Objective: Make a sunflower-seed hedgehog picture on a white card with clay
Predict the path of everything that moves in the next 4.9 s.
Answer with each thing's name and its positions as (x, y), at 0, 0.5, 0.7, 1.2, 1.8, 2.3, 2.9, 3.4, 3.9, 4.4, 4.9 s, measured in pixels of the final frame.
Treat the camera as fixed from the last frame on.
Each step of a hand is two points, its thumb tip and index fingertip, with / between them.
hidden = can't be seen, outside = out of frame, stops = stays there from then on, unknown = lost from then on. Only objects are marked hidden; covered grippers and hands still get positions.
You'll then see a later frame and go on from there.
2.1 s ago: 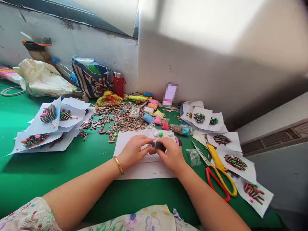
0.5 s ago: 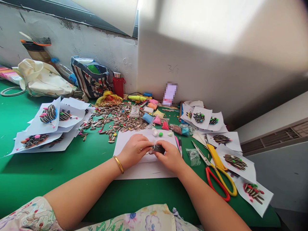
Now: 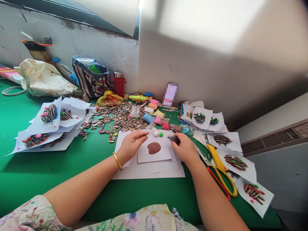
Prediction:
white card with brown clay hedgehog body: (154, 151) (154, 151) (154, 151) (154, 152) (152, 153) (152, 152) (147, 149) (145, 145) stops
left hand: (147, 137)/(149, 134) (153, 147)/(150, 149) (155, 151)/(152, 156) (144, 142)/(146, 138) (144, 144)/(145, 141) (144, 144)/(141, 144) (139, 139)/(137, 139) (136, 137)/(135, 136) (157, 182)/(159, 162) stops
right hand: (173, 141)/(172, 137) (157, 151)/(153, 140) (150, 155)/(147, 149) (166, 140)/(163, 136) (162, 142)/(161, 141) (161, 139)/(159, 139) (161, 139)/(159, 138) (159, 142)/(156, 138) (159, 145)/(154, 142) (166, 150)/(157, 142) (165, 150)/(156, 147)

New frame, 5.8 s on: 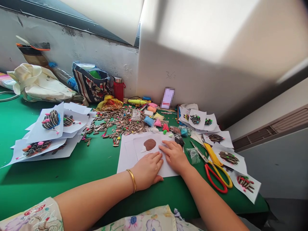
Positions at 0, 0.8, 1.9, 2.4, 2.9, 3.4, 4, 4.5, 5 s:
right hand: (168, 153)/(159, 148) (164, 147)/(161, 147) (164, 153)/(159, 148) (166, 153)/(160, 147) stops

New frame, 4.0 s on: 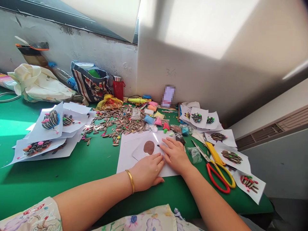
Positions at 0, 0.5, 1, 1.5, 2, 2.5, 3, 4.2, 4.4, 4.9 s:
right hand: (166, 152)/(160, 147) (166, 151)/(159, 145) (167, 151)/(159, 141) (166, 152)/(157, 143) (167, 151)/(159, 145) (168, 150)/(160, 140) (167, 150)/(160, 144) stops

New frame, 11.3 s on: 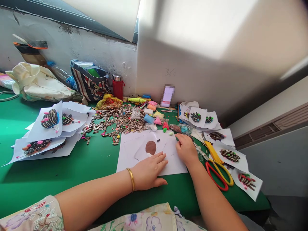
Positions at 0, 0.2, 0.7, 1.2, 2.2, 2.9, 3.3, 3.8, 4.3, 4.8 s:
thin pink clay tool: (177, 137) (179, 139) (178, 137) (162, 141) (161, 142) (171, 138) hidden hidden hidden hidden
left hand: (166, 185)/(168, 163) (167, 186)/(170, 165) (165, 183)/(165, 166) (164, 182)/(165, 165) (164, 182)/(166, 165) (164, 182)/(166, 166) (163, 166)/(165, 157) (147, 144)/(153, 143) stops
right hand: (179, 142)/(174, 135) (181, 143)/(181, 142) (182, 140)/(181, 141) (165, 143)/(162, 143) (165, 144)/(165, 147) (172, 142)/(170, 138) (163, 141)/(161, 140) (165, 142)/(160, 140) (164, 144)/(160, 143) (164, 145)/(160, 145)

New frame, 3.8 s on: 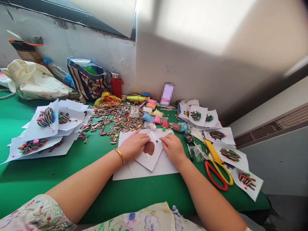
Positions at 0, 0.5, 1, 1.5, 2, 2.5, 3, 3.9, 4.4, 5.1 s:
right hand: (163, 141)/(159, 139) (163, 143)/(159, 142) (162, 144)/(158, 144) (161, 144)/(157, 143) (164, 147)/(157, 144) (165, 147)/(158, 145) (164, 147)/(157, 146) (159, 145)/(157, 145) (158, 147)/(157, 148) (160, 147)/(155, 147)

